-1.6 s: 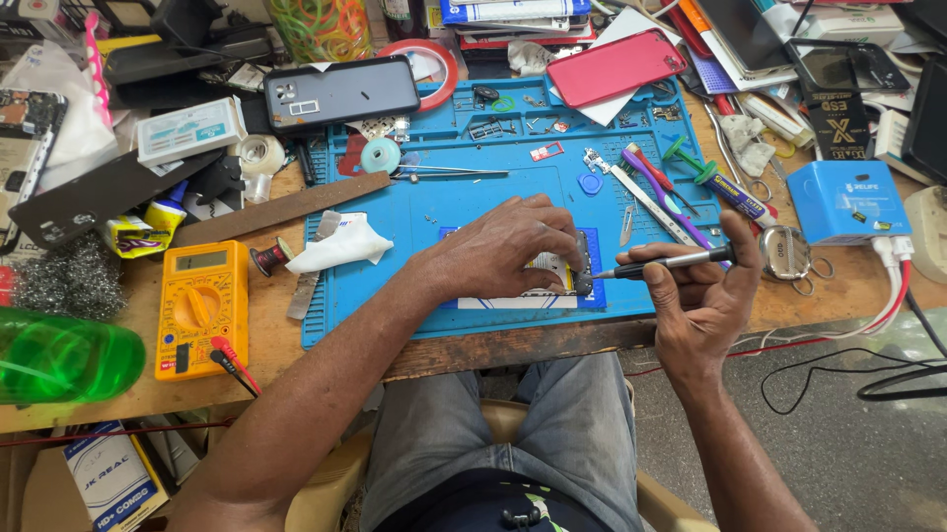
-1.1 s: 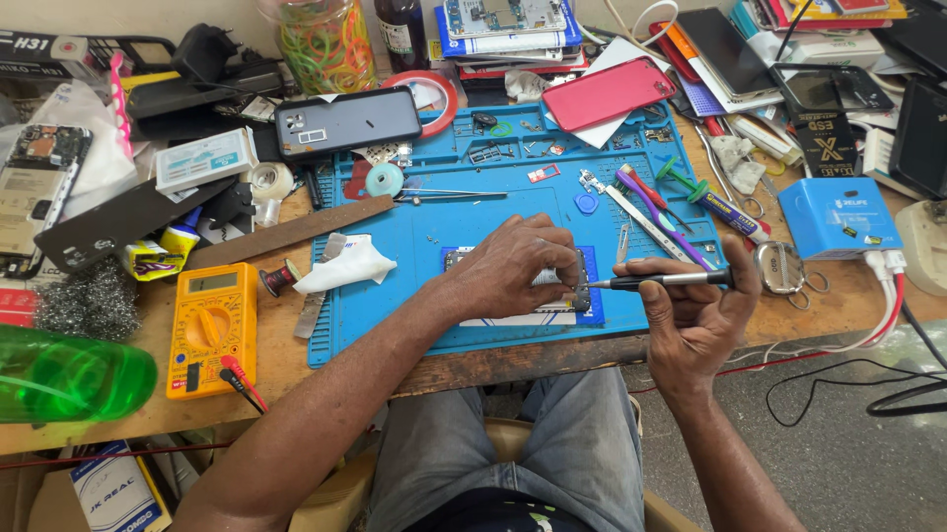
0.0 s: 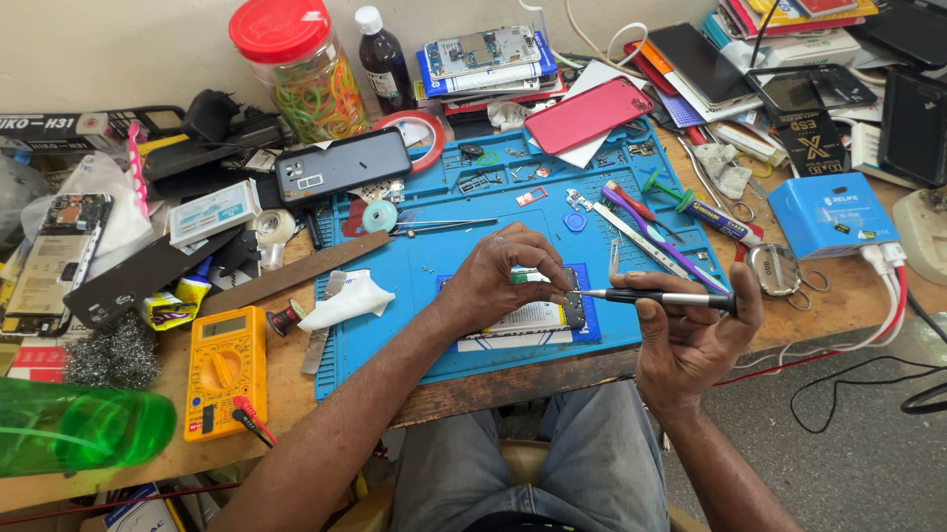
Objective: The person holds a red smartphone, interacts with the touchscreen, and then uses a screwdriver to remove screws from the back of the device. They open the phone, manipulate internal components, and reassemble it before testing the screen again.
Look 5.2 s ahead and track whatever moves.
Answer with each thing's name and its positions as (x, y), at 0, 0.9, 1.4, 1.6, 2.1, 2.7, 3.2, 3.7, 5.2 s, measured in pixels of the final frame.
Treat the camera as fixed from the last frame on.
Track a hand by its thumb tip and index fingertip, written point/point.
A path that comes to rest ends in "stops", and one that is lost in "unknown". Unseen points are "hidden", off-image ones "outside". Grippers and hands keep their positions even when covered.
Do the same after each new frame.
black and silver precision screwdriver: (660, 299) (654, 306) (633, 312) (623, 316) (587, 295) (578, 293) (574, 300) (571, 294) (684, 286)
left hand: (565, 303)/(570, 287) (540, 332)/(559, 294) (539, 332)/(557, 294) (539, 334)/(556, 295) (529, 343)/(549, 288) (457, 371)/(460, 274) (455, 362)/(444, 278) (454, 361)/(442, 276) (551, 326)/(557, 319)
right hand: (644, 300)/(731, 269) (633, 311)/(712, 272) (610, 322)/(667, 289) (601, 325)/(653, 289) (561, 303)/(566, 259) (564, 311)/(561, 255) (557, 322)/(559, 266) (569, 314)/(554, 248) (663, 287)/(766, 241)

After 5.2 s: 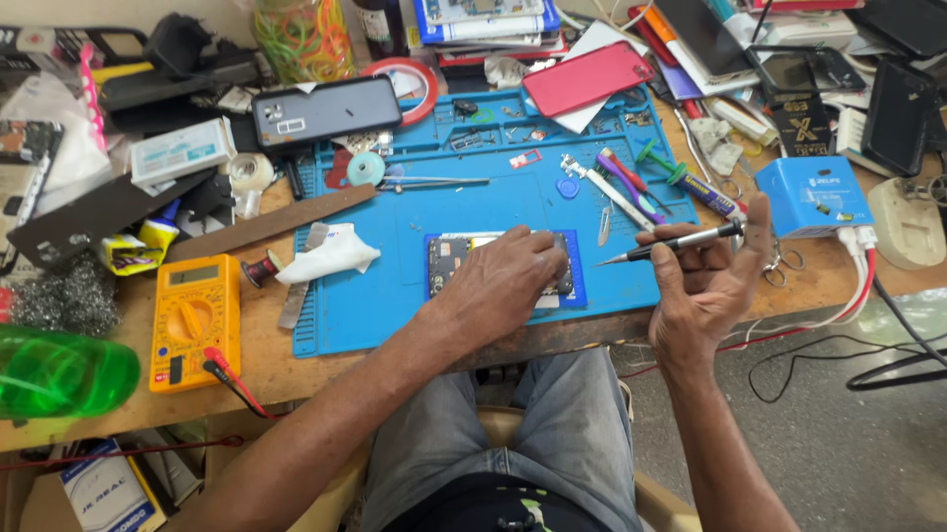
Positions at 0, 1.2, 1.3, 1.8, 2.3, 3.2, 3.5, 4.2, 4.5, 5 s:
black and silver precision screwdriver: (675, 244) (595, 153) (574, 153) (559, 149) (497, 192) (503, 229) (502, 231) (512, 235) (508, 234) (498, 245)
left hand: (543, 278)/(549, 272) (489, 166)/(496, 159) (471, 149)/(476, 138) (463, 132)/(460, 118) (429, 298)/(413, 209) (414, 303)/(418, 263) (414, 305)/(423, 273) (424, 308)/(436, 263) (424, 304)/(430, 253) (425, 301)/(428, 249)
right hand: (655, 244)/(758, 202) (581, 163)/(640, 89) (563, 162)/(610, 92) (547, 158)/(589, 92) (480, 201)/(517, 142) (488, 232)/(531, 179) (488, 235)/(530, 182) (500, 236)/(546, 183) (495, 239)/(536, 183) (488, 255)/(522, 196)

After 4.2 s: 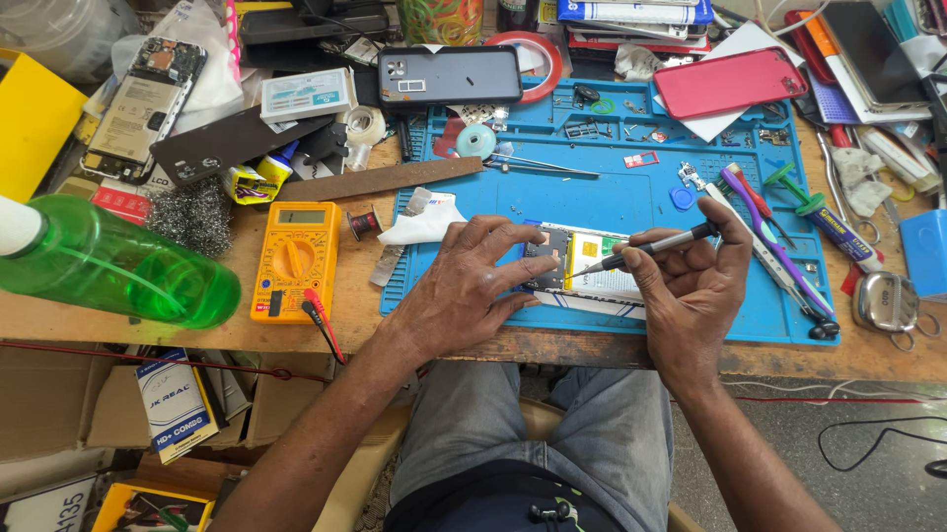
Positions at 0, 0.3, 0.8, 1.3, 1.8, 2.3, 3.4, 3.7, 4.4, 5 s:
black and silver precision screwdriver: (645, 251) (641, 250) (633, 260) (589, 248) (579, 251) (592, 254) (593, 290) (707, 208) (687, 189) (766, 263)
opened smartphone with exposed battery: (592, 266) (592, 265) (590, 264) (592, 265) (590, 264) (591, 269) (595, 296) (605, 294) (607, 278) (622, 281)
left hand: (532, 309)/(556, 265) (531, 304)/(551, 254) (531, 301)/(547, 248) (530, 299)/(546, 250) (530, 297)/(549, 247) (534, 300)/(551, 255) (534, 329)/(550, 281) (534, 323)/(552, 277) (512, 257)/(507, 225) (623, 326)/(654, 272)
right hand: (632, 250)/(701, 203) (624, 253)/(690, 201) (614, 268)/(679, 215) (567, 269)/(582, 211) (566, 264)/(572, 211) (572, 273)/(589, 210) (573, 304)/(601, 241) (665, 219)/(766, 149) (673, 187)/(737, 122) (749, 254)/(834, 217)

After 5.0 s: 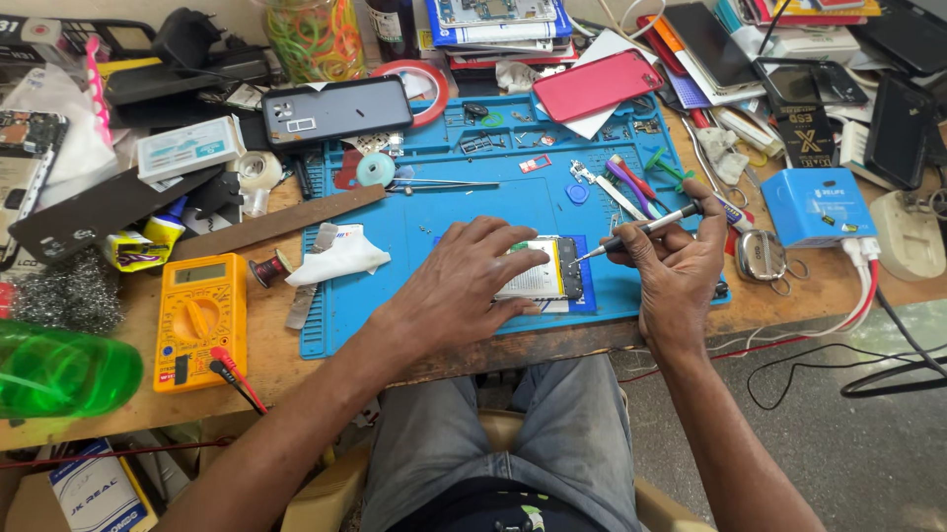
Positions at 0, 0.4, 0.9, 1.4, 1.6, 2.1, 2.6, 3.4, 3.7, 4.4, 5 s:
black and silver precision screwdriver: (639, 232) (634, 241) (629, 241) (636, 242) (647, 240) (639, 244) (640, 245) (611, 245) (592, 248) (591, 251) (601, 245)
left hand: (528, 312)/(545, 257) (536, 308)/(551, 263) (539, 310)/(560, 278) (541, 321)/(572, 283) (540, 317)/(564, 274) (543, 309)/(555, 276) (536, 307)/(550, 263) (534, 302)/(550, 258) (535, 304)/(549, 259) (534, 303)/(542, 234) (533, 302)/(537, 243)
right hand: (622, 227)/(683, 183) (620, 236)/(675, 189) (615, 236)/(669, 187) (621, 234)/(678, 187) (627, 237)/(690, 190) (621, 241)/(681, 193) (620, 242)/(684, 192) (590, 265)/(619, 207) (576, 267)/(595, 210) (578, 262)/(598, 207) (581, 259)/(609, 203)

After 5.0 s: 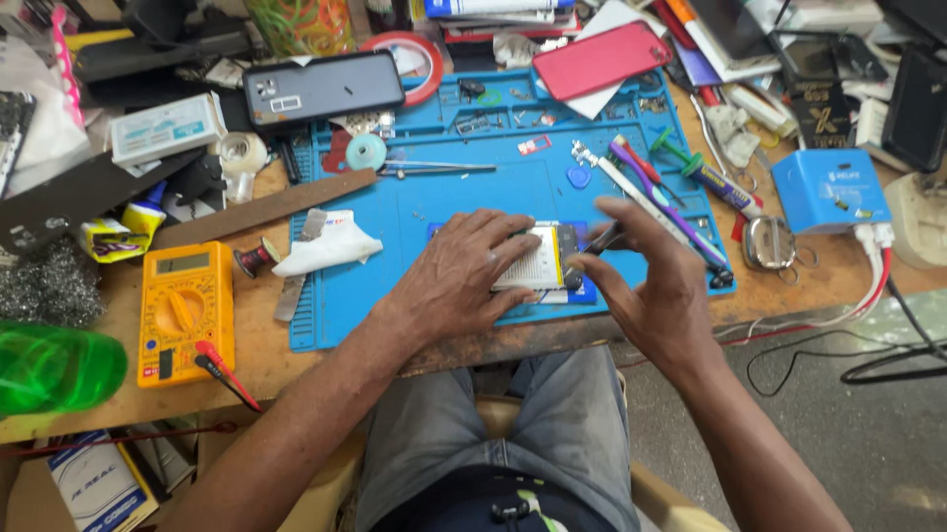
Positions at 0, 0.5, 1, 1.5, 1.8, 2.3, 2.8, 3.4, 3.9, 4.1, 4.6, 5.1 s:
black and silver precision screwdriver: (601, 242) (599, 240) (610, 238) (591, 247) (611, 202) (432, 158) (462, 160) (514, 170) (484, 160) (469, 164) (483, 181) (482, 193)
left hand: (528, 301)/(532, 239) (531, 300)/(534, 239) (530, 298)/(533, 239) (526, 305)/(531, 246) (441, 267)/(433, 204) (329, 273)/(309, 239) (356, 265)/(343, 234) (440, 211)/(435, 188) (419, 202)/(418, 181) (409, 192)/(410, 170) (398, 192)/(393, 172) (421, 250)/(424, 237)
right hand: (579, 257)/(610, 198) (575, 262)/(597, 204) (575, 256)/(606, 196) (576, 262)/(607, 204) (577, 213)/(655, 143) (419, 157)/(438, 85) (447, 160)/(481, 87) (497, 169)/(546, 101) (470, 167)/(503, 96) (455, 171)/(482, 99) (462, 185)/(502, 111) (462, 190)/(506, 124)

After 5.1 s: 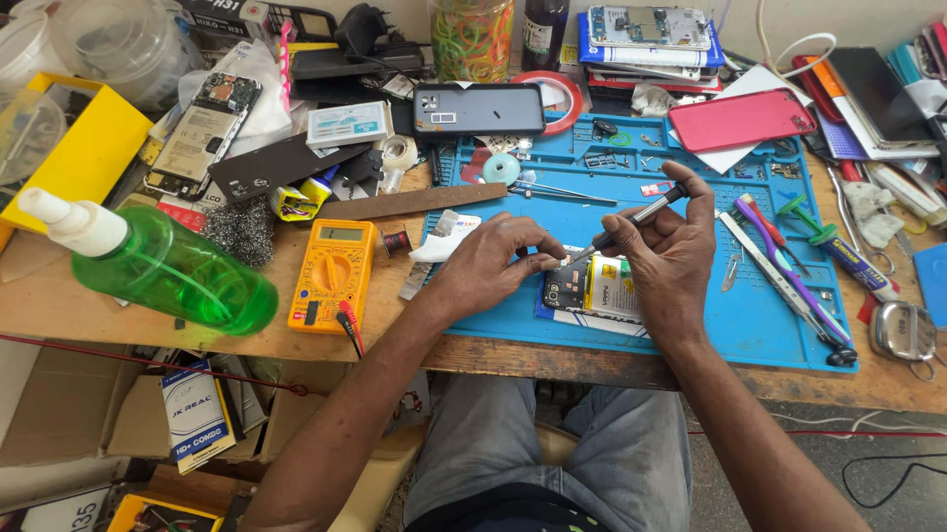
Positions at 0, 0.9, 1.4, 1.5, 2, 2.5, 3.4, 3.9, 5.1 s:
black and silver precision screwdriver: (624, 226) (678, 243) (654, 250) (662, 245) (627, 244) (617, 243) (579, 235) (583, 223) (625, 186)
left hand: (553, 266)/(557, 256) (576, 226)/(578, 250) (569, 225)/(575, 250) (564, 222)/(577, 244) (567, 326)/(563, 224) (562, 321)/(558, 222) (558, 318)/(557, 225) (557, 313)/(556, 222) (555, 302)/(545, 214)
right hand: (608, 220)/(662, 168) (640, 251)/(738, 212) (619, 259)/(706, 227) (625, 254)/(716, 218) (597, 257)/(654, 201) (592, 255)/(638, 203) (567, 248)/(572, 197) (555, 244)/(562, 184) (607, 184)/(650, 126)

